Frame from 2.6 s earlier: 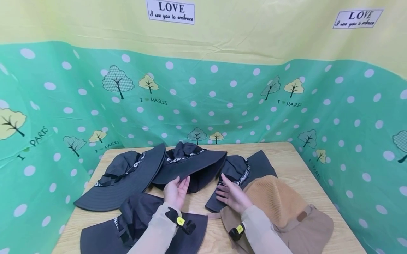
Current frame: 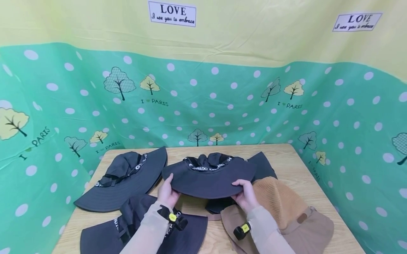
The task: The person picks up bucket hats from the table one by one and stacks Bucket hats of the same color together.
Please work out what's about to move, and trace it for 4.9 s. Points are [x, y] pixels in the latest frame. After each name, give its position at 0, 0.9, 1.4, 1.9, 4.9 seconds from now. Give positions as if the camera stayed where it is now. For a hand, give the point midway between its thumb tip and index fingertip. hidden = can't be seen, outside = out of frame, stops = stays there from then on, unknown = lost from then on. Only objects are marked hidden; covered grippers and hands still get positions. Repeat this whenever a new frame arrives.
black bucket hat with lettered band: [209, 174] [207, 177] [202, 178] [191, 180] [144, 232]
left hand: [169, 174] [161, 170] [151, 170] [133, 165] unknown
right hand: [231, 183] [233, 185] [239, 174] [233, 173] [191, 223]

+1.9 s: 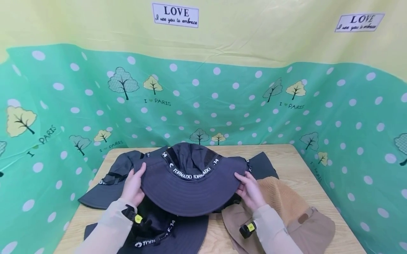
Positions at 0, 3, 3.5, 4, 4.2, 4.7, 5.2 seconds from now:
black bucket hat with lettered band: [193, 178] [148, 226] [148, 226] [155, 225] stops
right hand: [234, 172] [192, 221] [194, 221] [194, 216] [195, 208] [212, 185] [233, 172]

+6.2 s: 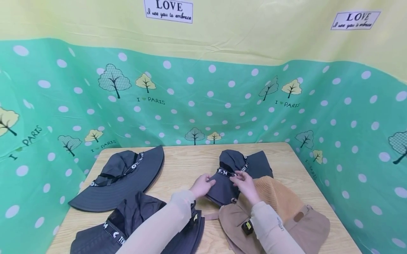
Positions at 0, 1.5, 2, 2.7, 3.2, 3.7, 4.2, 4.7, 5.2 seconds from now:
dark gray bucket hat with lettered band: [237, 173] [211, 170] [210, 172] [206, 161] [205, 158] [214, 160] [218, 166] stops
left hand: [212, 182] [180, 158] [174, 156] [163, 145] [163, 153] [175, 157] [182, 164] [181, 171] [183, 176]
right hand: [232, 176] [247, 159] [248, 161] [248, 158] [246, 163] [252, 160] [255, 166] [246, 169] [238, 174]

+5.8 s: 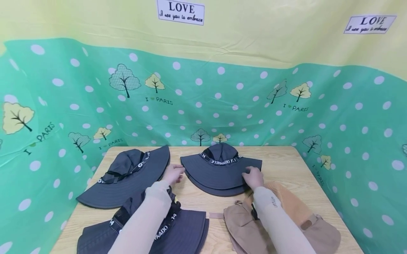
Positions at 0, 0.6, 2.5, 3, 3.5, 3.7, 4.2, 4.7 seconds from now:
dark gray bucket hat with lettered band: [128, 176] [128, 176] [136, 159] [151, 160] [164, 161] [170, 162] [178, 167] [180, 168]
left hand: [179, 168] [127, 168] [99, 163] unknown
right hand: [243, 171] [229, 169] [202, 174] [202, 171] [206, 167] [208, 164] [216, 165] [220, 161]

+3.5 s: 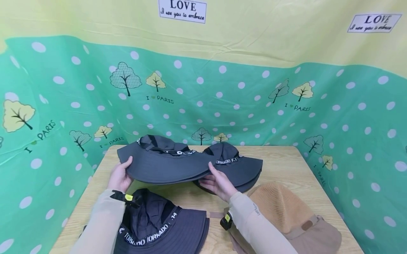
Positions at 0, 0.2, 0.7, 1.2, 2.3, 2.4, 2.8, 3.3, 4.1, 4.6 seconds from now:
dark gray bucket hat with lettered band: [165, 160] [171, 162] [179, 166] [181, 167] [212, 160] [214, 160] [225, 163] stops
right hand: [206, 167] [209, 163] [216, 164] [221, 160] [253, 149] [258, 149] [268, 151] [270, 155] [266, 160] [258, 166]

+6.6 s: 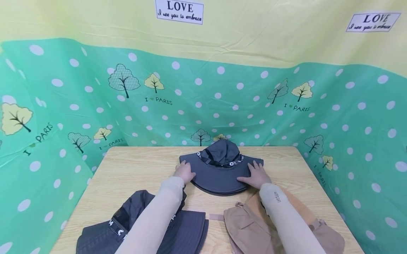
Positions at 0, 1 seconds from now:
left hand: [189, 169] [162, 144]
right hand: [243, 172] [252, 149]

